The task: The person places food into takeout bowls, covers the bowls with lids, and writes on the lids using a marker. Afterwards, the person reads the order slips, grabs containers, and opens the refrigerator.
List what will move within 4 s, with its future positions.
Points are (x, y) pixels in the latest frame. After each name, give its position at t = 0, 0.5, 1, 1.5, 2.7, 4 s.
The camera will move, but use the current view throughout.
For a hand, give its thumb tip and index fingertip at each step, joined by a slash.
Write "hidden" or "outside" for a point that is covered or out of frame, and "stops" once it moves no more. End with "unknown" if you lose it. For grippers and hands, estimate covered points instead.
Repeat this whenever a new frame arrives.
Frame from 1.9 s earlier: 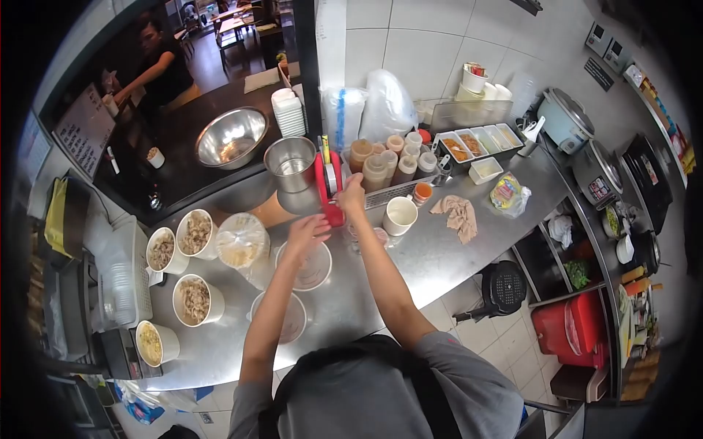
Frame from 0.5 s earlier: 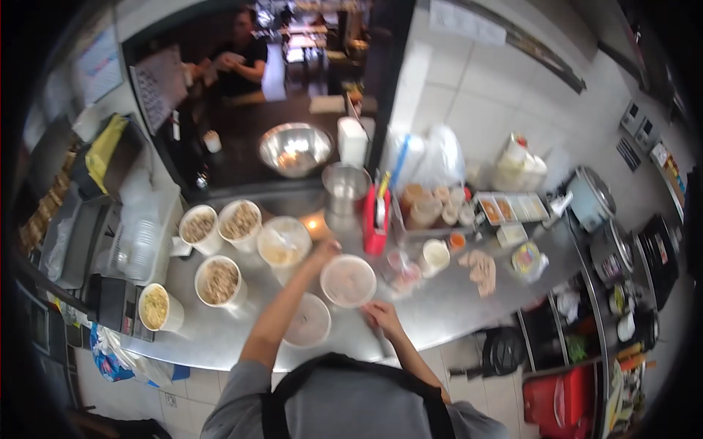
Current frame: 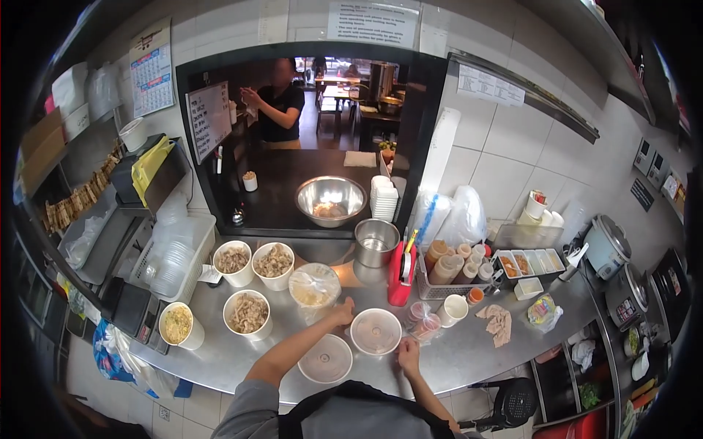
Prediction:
white takeout bowl with lid: (376, 331) (371, 308) (361, 290) (362, 279) stops
white takeout bowl with lid: (325, 359) (325, 359) (325, 359) (325, 359) (325, 359) (342, 347)
left hand: (359, 310)/(351, 307) (357, 290)/(360, 294) (361, 301)/(365, 310) (386, 301)/(388, 303) (406, 290)/(402, 292) (307, 339)/(323, 328)
right hand: (403, 341)/(399, 342) (394, 299)/(383, 298) (383, 289)/(380, 291) (409, 280)/(413, 273) (402, 370)/(408, 368) (363, 343)/(355, 338)

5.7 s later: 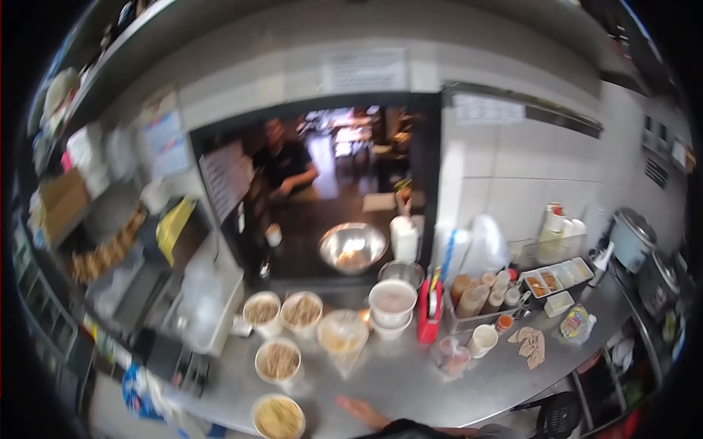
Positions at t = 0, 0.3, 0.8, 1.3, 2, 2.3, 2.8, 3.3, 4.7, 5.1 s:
takeout bowl of yellow noodles: (278, 417) (347, 396) (374, 381) (371, 378) (376, 379) (376, 379) (376, 379) (376, 379) (371, 386) (369, 403)
clear plastic lid: hidden hidden hidden hidden hidden hidden (285, 301) (356, 363) (373, 383) (369, 401)
left hand: (275, 434)/(273, 428) (326, 404)/(321, 397) (376, 370)/(362, 353) (299, 347)/(297, 340) (191, 246)/(188, 240) (194, 257)/(191, 249) (269, 323)/(267, 322) (341, 380)/(338, 379) (357, 364)/(358, 364) (364, 379)/(368, 379)
right hand: (346, 405)/(339, 401) (351, 382)/(346, 380) (383, 355)/(377, 351) (383, 360)/(377, 353) (443, 392)/(454, 382) (466, 399)/(468, 398) (419, 326)/(424, 311) outside (388, 368)/(392, 371) (383, 384)/(384, 387)

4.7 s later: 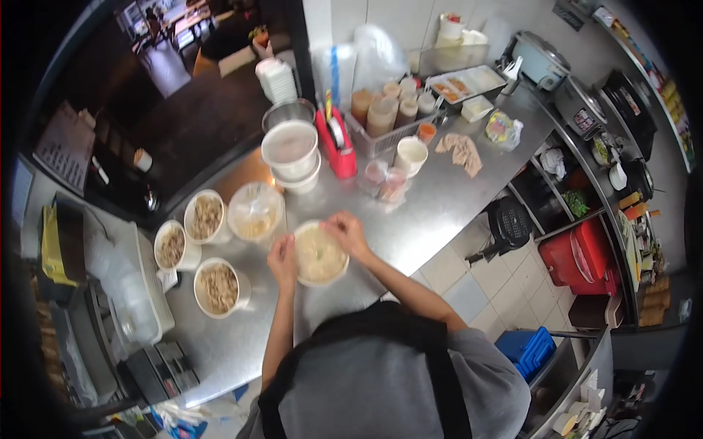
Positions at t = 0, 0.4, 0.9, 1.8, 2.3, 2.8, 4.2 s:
takeout bowl of yellow noodles: (319, 255) (328, 276) (333, 290) (337, 295) (337, 294) (338, 294) (342, 253)
clear plastic lid: (319, 251) (328, 275) (333, 289) (338, 294) (338, 294) (338, 293) (342, 251)
left hand: (290, 239)/(290, 239) (306, 253)/(310, 251) (313, 265)/(314, 261) (320, 272)/(321, 267) (316, 271)/(320, 267) (311, 275)/(316, 270) (304, 241)/(306, 235)
right hand: (325, 227)/(331, 227) (330, 248)/(333, 250) (326, 261)/(329, 258) (336, 267)/(333, 264) (337, 265)/(333, 262) (331, 264)/(338, 269) (461, 227)/(450, 230)

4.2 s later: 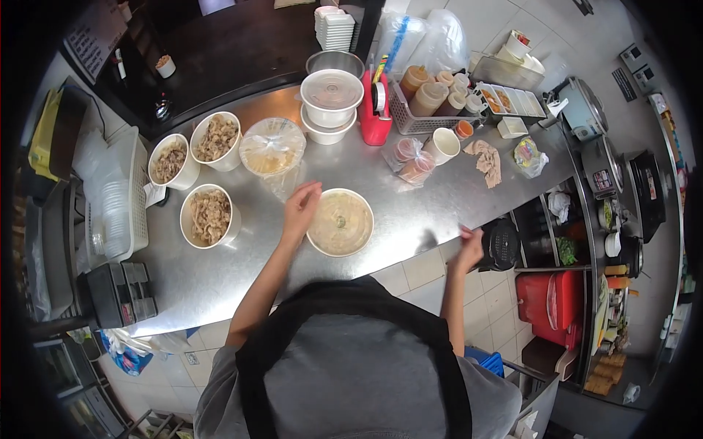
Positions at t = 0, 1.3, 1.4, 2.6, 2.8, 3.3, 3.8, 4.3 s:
takeout bowl of yellow noodles: (339, 223) (339, 223) (339, 223) (339, 223) (339, 223) (355, 210) (355, 204) (360, 211)
clear plastic lid: (339, 222) (339, 222) (339, 222) (339, 222) (339, 222) (355, 208) (355, 203) (360, 210)
left hand: (317, 193)/(321, 187) (376, 116)/(383, 126) (377, 115)/(384, 126) (389, 124)/(388, 126) (351, 148)/(347, 140) (325, 198)/(322, 192) (313, 190)/(330, 185) (323, 176)/(333, 172)
right hand: (471, 231)/(459, 230) (389, 116)/(403, 107) (395, 127)/(409, 118) (403, 252)/(399, 247) (390, 274)/(383, 272) (380, 221)/(378, 224) (390, 202)/(374, 198) (393, 165)/(386, 168)

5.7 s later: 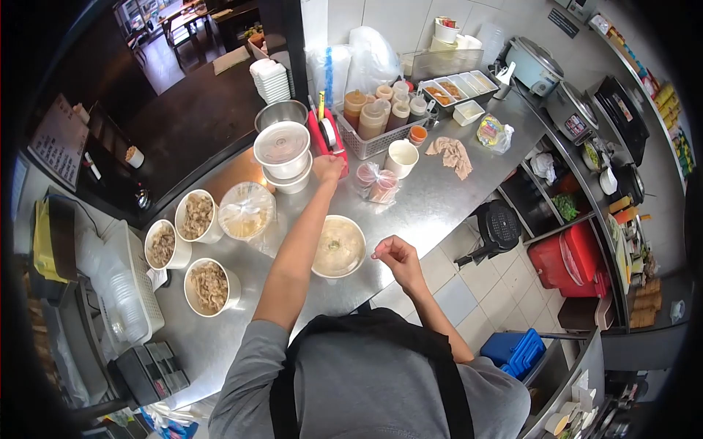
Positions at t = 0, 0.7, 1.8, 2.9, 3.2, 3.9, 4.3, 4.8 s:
takeout bowl of yellow noodles: (336, 247) (336, 251) (313, 248) stops
clear plastic lid: (336, 246) (335, 250) (313, 247) stops
yellow marker: (321, 106) (321, 106) (321, 106) (419, 162) (394, 160) (320, 215) stops
black marker cap: hidden hidden hidden (369, 246) (277, 217) (278, 236) stops
left hand: (343, 160)/(341, 160) (314, 230)/(312, 228) (267, 243)/(274, 236) (373, 248)/(360, 251) (310, 224)/(283, 217) (307, 234)/(291, 240) stops
right hand: (378, 255)/(377, 251) (365, 266)/(362, 268) (322, 114)/(320, 113) (414, 142)/(420, 170) (406, 127)/(384, 157) (307, 237)/(318, 231) stops

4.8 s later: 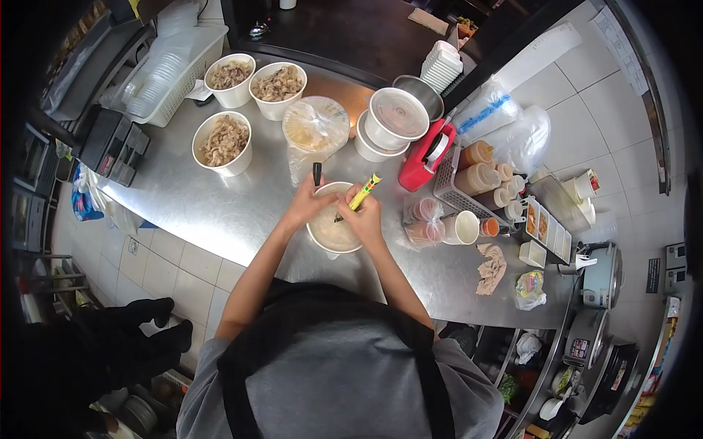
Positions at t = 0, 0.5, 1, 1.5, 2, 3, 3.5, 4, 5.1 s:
yellow marker: (361, 194) (366, 194) (371, 191) (372, 191) (393, 189) (381, 196) (415, 190) (409, 199) (455, 118)
black marker cap: (317, 172) (318, 173) (316, 173) (316, 173) (317, 173) (316, 174) (324, 175) (351, 215) hidden
left hand: (339, 196)/(322, 186) (341, 196)/(322, 187) (341, 196)/(322, 187) (341, 194)/(322, 187) (340, 196)/(322, 185) (340, 196)/(322, 186) (338, 191)/(327, 179) (354, 225)/(350, 209) (283, 233)/(278, 229)
right hand: (341, 198)/(352, 204) (344, 197)/(356, 203) (347, 198)/(357, 202) (348, 197)/(357, 200) (368, 188)/(376, 192) (352, 196)/(363, 205) (403, 173)/(403, 187) (367, 194)/(382, 204) (480, 116)/(486, 109)

